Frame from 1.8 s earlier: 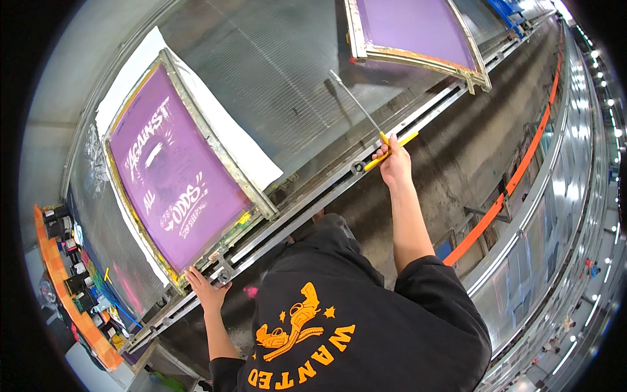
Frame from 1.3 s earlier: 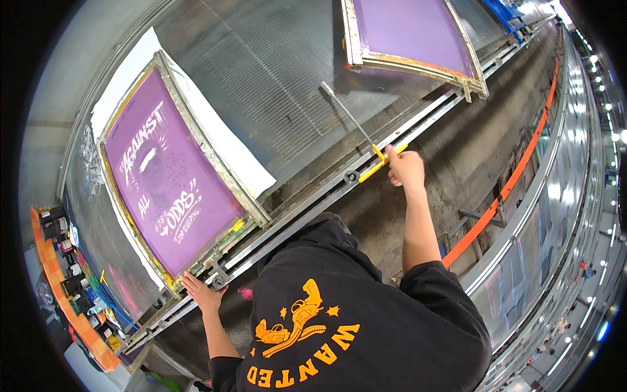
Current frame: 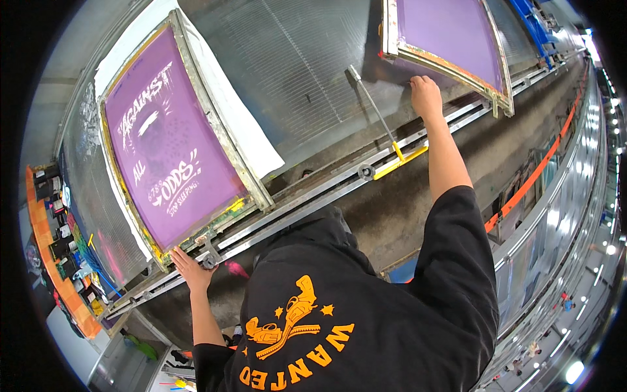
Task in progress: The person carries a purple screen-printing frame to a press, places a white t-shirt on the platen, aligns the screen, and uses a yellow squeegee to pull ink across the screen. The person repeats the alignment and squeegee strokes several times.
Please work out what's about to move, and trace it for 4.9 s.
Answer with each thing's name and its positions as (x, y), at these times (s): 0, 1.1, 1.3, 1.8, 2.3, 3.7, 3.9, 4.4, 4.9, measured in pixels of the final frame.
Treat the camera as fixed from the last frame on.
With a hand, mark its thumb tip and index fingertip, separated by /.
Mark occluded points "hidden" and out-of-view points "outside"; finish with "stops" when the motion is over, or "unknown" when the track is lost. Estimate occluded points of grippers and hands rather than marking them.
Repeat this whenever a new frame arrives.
right hand: (413, 83)/(414, 83) (422, 98)/(425, 97) (419, 85)/(418, 85) (415, 81)/(418, 81) (414, 86)/(418, 83) (423, 107)/(424, 106) (423, 107)/(424, 105) (423, 107)/(424, 105) (419, 84)/(419, 82)

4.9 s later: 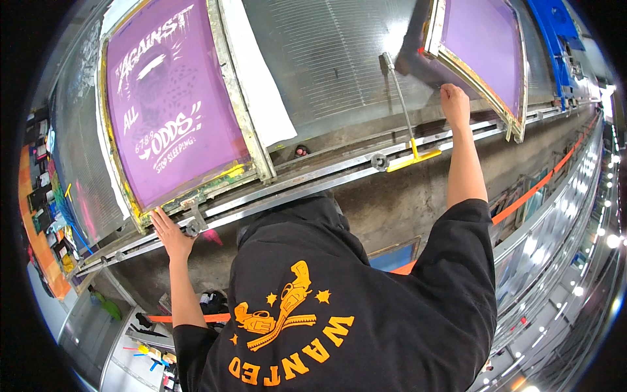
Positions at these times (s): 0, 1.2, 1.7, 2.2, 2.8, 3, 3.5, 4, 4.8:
right hand: (443, 88)/(443, 86) (444, 87)/(444, 86) (442, 86)/(444, 87) (445, 87)/(443, 86) (447, 90)/(452, 90) (454, 101)/(457, 107) (445, 109)/(445, 97) (442, 97)/(439, 89) (237, 64)/(260, 42)

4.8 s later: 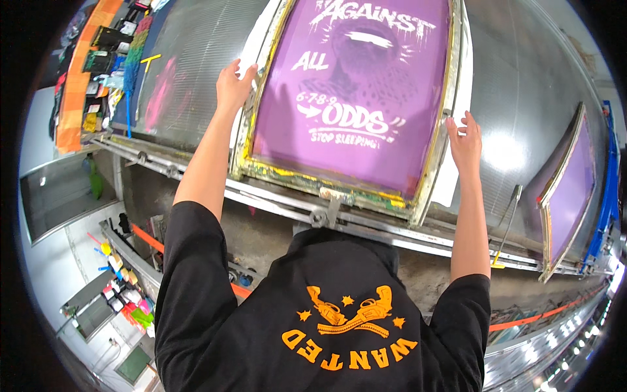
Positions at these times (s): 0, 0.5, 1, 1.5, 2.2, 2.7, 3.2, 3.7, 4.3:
purple screen-printing frame with white lettering: (351, 74) (357, 72) (359, 75) (360, 78) (359, 72) (359, 73) (364, 73) stops
left hand: (257, 67)/(238, 62) (273, 51)/(259, 45) (271, 52)/(260, 46) (374, 70)/(374, 40) (388, 91)/(398, 61) (362, 90)/(370, 57) (361, 88)/(370, 54) (356, 91)/(363, 53) (315, 157)/(312, 127)
right hand: (448, 120)/(466, 114) (450, 103)/(470, 106) (447, 105)/(467, 106) (446, 112)/(465, 111) (446, 115)/(465, 112) (451, 116)/(468, 115) (452, 117)/(471, 117) (441, 113)/(461, 109) (499, 237)/(509, 241)

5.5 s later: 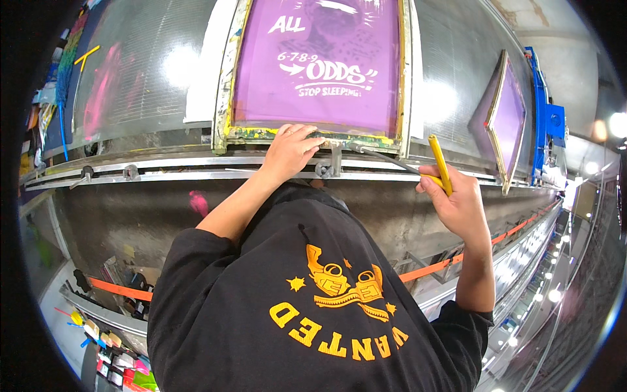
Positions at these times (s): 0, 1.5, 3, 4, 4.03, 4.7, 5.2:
T-shaped socket wrench with yellow handle: (407, 168) (421, 150) (439, 181) (361, 162) (359, 161) hidden hidden
left hand: (315, 148)/(321, 138) (480, 175)/(437, 152) (341, 136)/(320, 99) (299, 158)/(286, 125) (299, 154)/(285, 123) (446, 178)/(398, 132) (446, 165)/(395, 121)
right hand: (425, 179)/(424, 169) (428, 168)/(424, 148) (423, 132)/(449, 158) (407, 171)/(403, 161) (405, 175)/(400, 162) (371, 176)/(355, 142) (380, 176)/(361, 144)

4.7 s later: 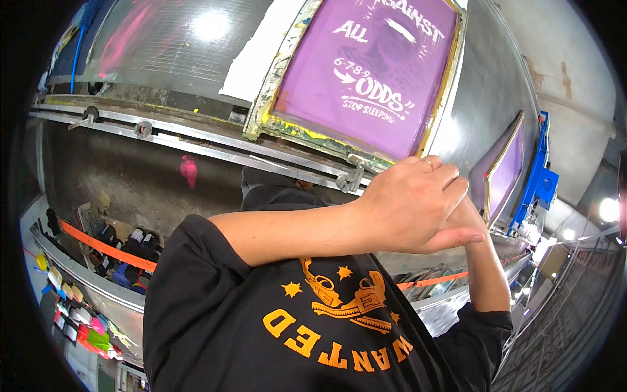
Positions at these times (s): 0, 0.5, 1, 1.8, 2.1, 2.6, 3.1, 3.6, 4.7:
T-shaped socket wrench with yellow handle: hidden hidden hidden (447, 208) (429, 206) (428, 205) (426, 210) (424, 216) (456, 205)
left hand: (472, 239)/(447, 191) (469, 224)/(443, 177) (469, 221)/(437, 173) (318, 167)/(324, 132) (318, 170)/(323, 133) (348, 153)/(345, 124) (477, 211)/(462, 176) (477, 212)/(460, 175) (352, 170)/(346, 163)
right hand: (407, 214)/(404, 181) (410, 212)/(402, 180) (404, 223)/(391, 193) (476, 213)/(450, 224) (461, 205)/(438, 219) (438, 209)/(422, 220) (427, 215)/(421, 205) (426, 194)/(416, 189) (457, 223)/(450, 221)

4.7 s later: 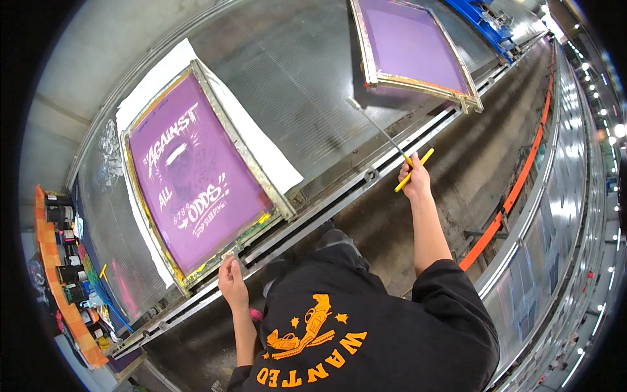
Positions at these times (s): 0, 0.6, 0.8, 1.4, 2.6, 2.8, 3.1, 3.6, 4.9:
purple screen-printing frame with white lettering: (194, 176) (194, 176) (194, 176) (196, 177) (205, 178) stops
T-shaped socket wrench with yellow handle: (392, 141) (390, 129) (397, 130) (389, 125) stops
left hand: (233, 264)/(234, 260) (227, 273)/(230, 269) (216, 272)/(218, 271) (148, 221)/(142, 224) (141, 204)/(134, 209) (145, 204)/(137, 209) (148, 206)/(140, 210) (166, 178)/(152, 170) (199, 168)/(196, 149)
right hand: (415, 151)/(407, 160) (406, 144)/(408, 154) (413, 143)/(414, 153) (280, 131)/(287, 119) (237, 124)/(249, 107) (237, 127)/(247, 110) (239, 130)/(247, 112) (225, 147)/(225, 124) (232, 147)/(233, 126)

